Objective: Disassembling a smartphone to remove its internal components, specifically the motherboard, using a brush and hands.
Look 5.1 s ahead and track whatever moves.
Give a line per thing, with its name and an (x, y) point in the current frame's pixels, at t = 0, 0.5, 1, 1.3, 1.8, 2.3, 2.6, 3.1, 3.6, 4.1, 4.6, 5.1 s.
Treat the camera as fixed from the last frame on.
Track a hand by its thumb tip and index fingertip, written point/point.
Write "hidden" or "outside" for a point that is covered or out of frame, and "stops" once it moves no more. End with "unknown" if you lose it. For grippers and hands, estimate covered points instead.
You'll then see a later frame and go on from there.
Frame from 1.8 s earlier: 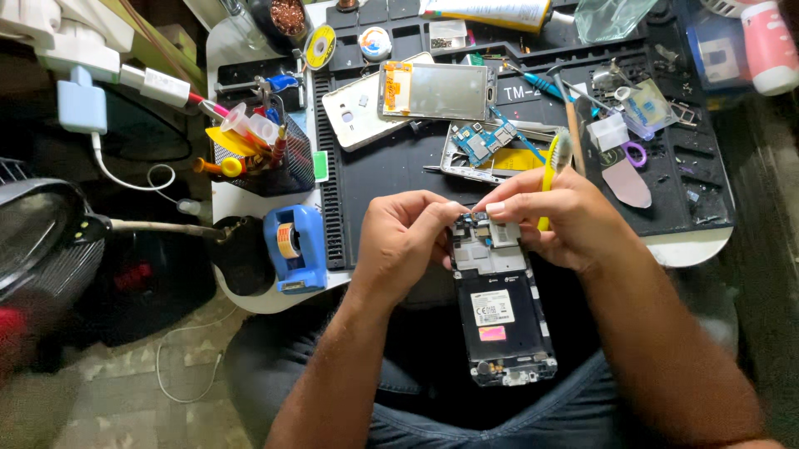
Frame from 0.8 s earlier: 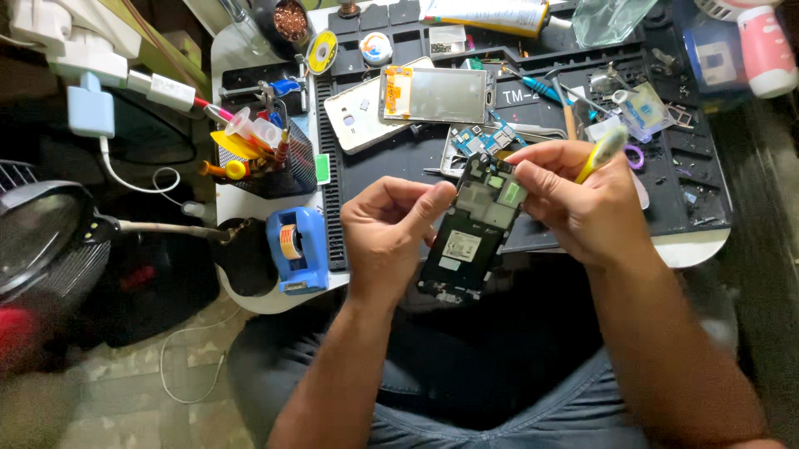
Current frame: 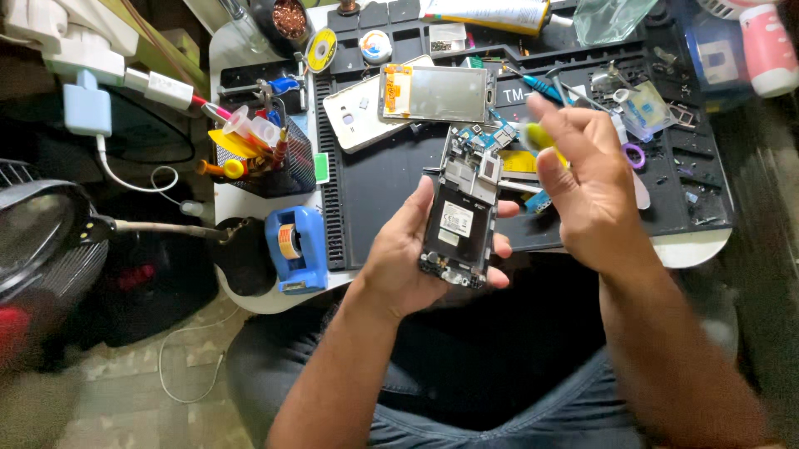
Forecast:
smartphone midframe: (462, 215) (464, 216) (469, 214) (456, 200) (445, 191) (459, 213) (458, 222) (452, 201) (424, 181) (437, 190) (466, 202) (466, 201)
yellow toothbrush: (552, 147) (496, 224) (492, 225) (559, 175) (513, 212) (501, 229) (502, 239) (501, 239) (500, 223) (483, 232) (494, 212) (548, 181)
left hand: (433, 182)/(500, 181) (444, 184)/(503, 208) (447, 187)/(508, 204) (418, 180)/(488, 178) (405, 176)/(474, 161) (436, 184)/(481, 197) (442, 187)/(483, 209) (425, 177)/(478, 181) (387, 181)/(452, 155) (397, 185)/(467, 165) (429, 188)/(475, 204) (422, 185)/(481, 184)
right hand: (534, 164)/(544, 97) (480, 205)/(470, 187) (483, 200)/(468, 188) (529, 165)/(532, 149) (484, 215)/(489, 203) (504, 228)/(476, 238) (486, 253)/(472, 250) (482, 224)/(480, 223) (468, 224)/(466, 213) (466, 234)/(453, 232) (469, 214)/(467, 208) (515, 174)/(527, 160)

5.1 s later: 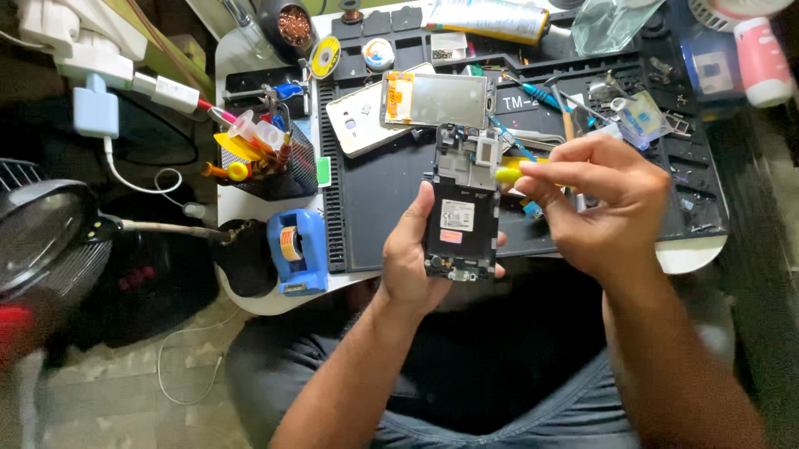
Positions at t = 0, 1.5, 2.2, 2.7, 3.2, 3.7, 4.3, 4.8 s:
smartphone midframe: (466, 202) (487, 238) (467, 206) (467, 199) (460, 199) (440, 211) (451, 219) (459, 224)
yellow toothbrush: (547, 182) (534, 168) (563, 170) (547, 158) (542, 183) (518, 187) (509, 195) (517, 167)
left hand: (423, 186)/(481, 185) (434, 194)/(521, 209) (482, 260)/(466, 149) (481, 249)/(451, 142) (455, 209)/(408, 139) (396, 170)/(457, 155) (408, 172)/(473, 168) (420, 178)/(482, 179)
right hand: (514, 176)/(526, 162) (500, 186)/(500, 179) (536, 162)/(548, 144) (511, 167)/(522, 159) (487, 198)/(493, 208) (472, 217)/(480, 170) (488, 187)/(482, 172) (484, 197)/(484, 182)

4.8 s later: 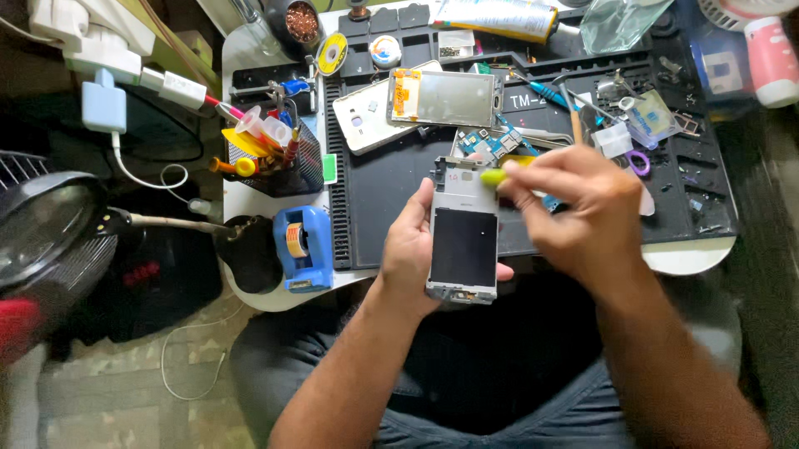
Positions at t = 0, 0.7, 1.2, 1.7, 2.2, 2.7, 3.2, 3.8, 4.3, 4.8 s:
smartphone midframe: (464, 229) (474, 251) (481, 262) (473, 215) (478, 237) (484, 246) stops
yellow toothbrush: (524, 175) (498, 213) (554, 174) (561, 177) (548, 172) (542, 178) (547, 175) (541, 174) stops
left hand: (426, 184)/(488, 186) (421, 178)/(503, 187) (437, 182)/(520, 228) (439, 196)/(462, 170) (450, 217)/(476, 198) stops
right hand: (491, 203)/(491, 188) (469, 228)/(462, 215) (513, 193)/(518, 142) (520, 194)/(517, 181) (506, 211)/(506, 202) (493, 215)/(496, 209) (513, 214)/(505, 196) (508, 225)/(503, 206) stops

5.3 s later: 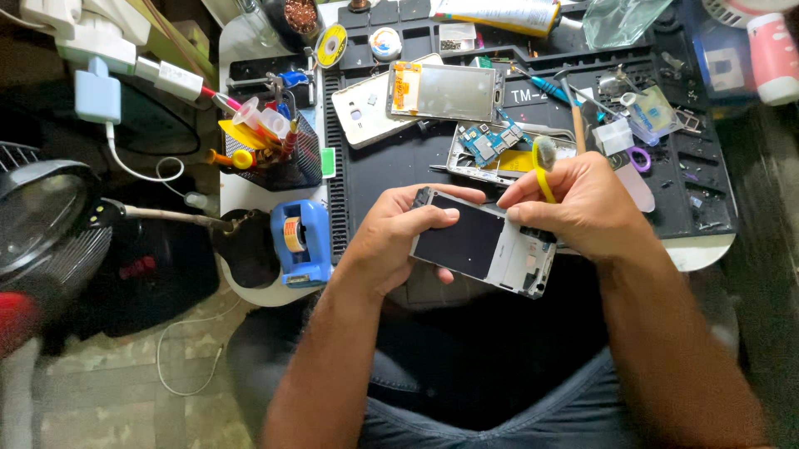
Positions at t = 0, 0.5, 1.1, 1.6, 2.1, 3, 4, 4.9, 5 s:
smartphone midframe: (484, 242) (484, 242) (483, 242) (481, 241) (481, 240) (481, 240) (478, 238) (490, 250) (497, 260)
left hand: (456, 216)/(478, 193) (456, 216)/(479, 194) (455, 215)/(478, 193) (454, 214)/(477, 193) (455, 215)/(474, 191) (454, 214)/(475, 193) (450, 213)/(476, 195) (475, 214)/(476, 186) (487, 227)/(489, 202)
right hand: (513, 222)/(506, 203) (515, 219)/(509, 203) (514, 218)/(508, 201) (514, 213)/(510, 199) (511, 219)/(506, 203) (520, 220)/(511, 200) (514, 215)/(507, 203) (507, 189)/(510, 209) (503, 177)/(504, 191)

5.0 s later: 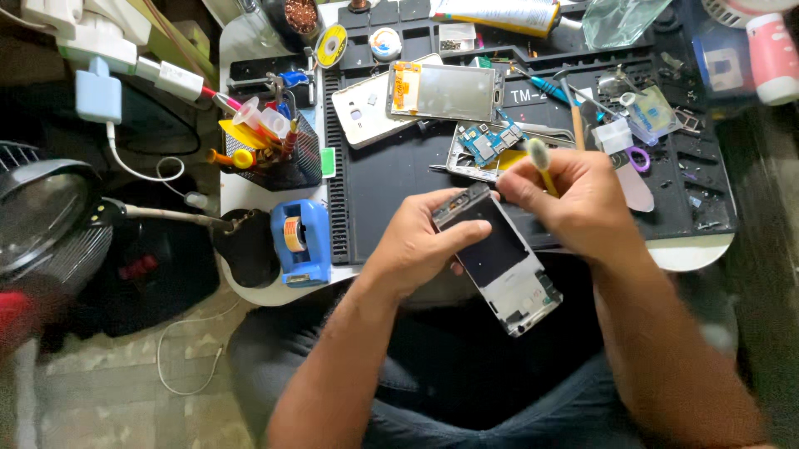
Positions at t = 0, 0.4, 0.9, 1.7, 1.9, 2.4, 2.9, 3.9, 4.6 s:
smartphone midframe: (497, 258) (498, 275) (483, 269) (486, 287) (484, 285) (487, 264) (497, 272) (500, 282) (502, 276)
yellow toothbrush: (544, 171) (525, 181) (530, 179) (517, 191) (530, 179) (518, 188) (491, 207) (538, 180) (537, 177)
left hand: (487, 225)/(489, 200) (496, 238)/(494, 228) (496, 226)/(492, 223) (501, 251)/(502, 246) (504, 247)/(501, 241) (499, 229)/(493, 221) (494, 229)/(493, 221) (505, 242)/(496, 242) (504, 241)/(493, 247)
right hand: (503, 175)/(504, 190) (497, 190)/(502, 209) (495, 196)/(506, 213) (474, 199)/(494, 217) (490, 176)/(502, 205) (488, 189)/(490, 185) (472, 199)/(477, 201) (498, 209)/(489, 202) (492, 209)/(487, 197)

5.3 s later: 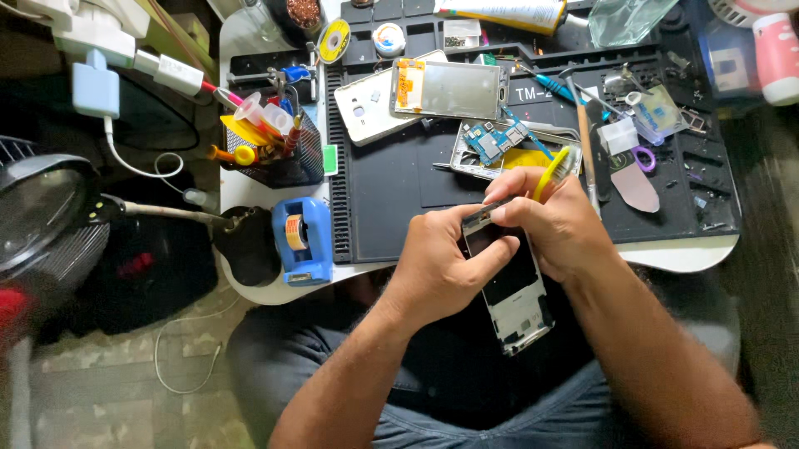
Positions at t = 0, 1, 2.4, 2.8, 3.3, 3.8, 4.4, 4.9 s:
smartphone midframe: (508, 278) (511, 273) (458, 228) (461, 237) (471, 255) (474, 258) (473, 263) (459, 248)
yellow toothbrush: (548, 176) (565, 181) (525, 230) (488, 262) (485, 231) (508, 195) (495, 198) (510, 207)
left hand: (515, 237)/(496, 250) (521, 236)/(511, 245) (391, 176)/(455, 154) (421, 182)/(467, 157) (414, 191)/(476, 167) (403, 192)/(492, 167) (419, 200)/(495, 171) (396, 185)/(477, 164)
right hand: (499, 210)/(497, 194) (499, 217)/(501, 201) (503, 229)/(493, 209) (468, 259)/(460, 248) (467, 232)/(454, 222) (489, 188)/(489, 178) (474, 192)/(474, 177) (488, 217)/(489, 202)

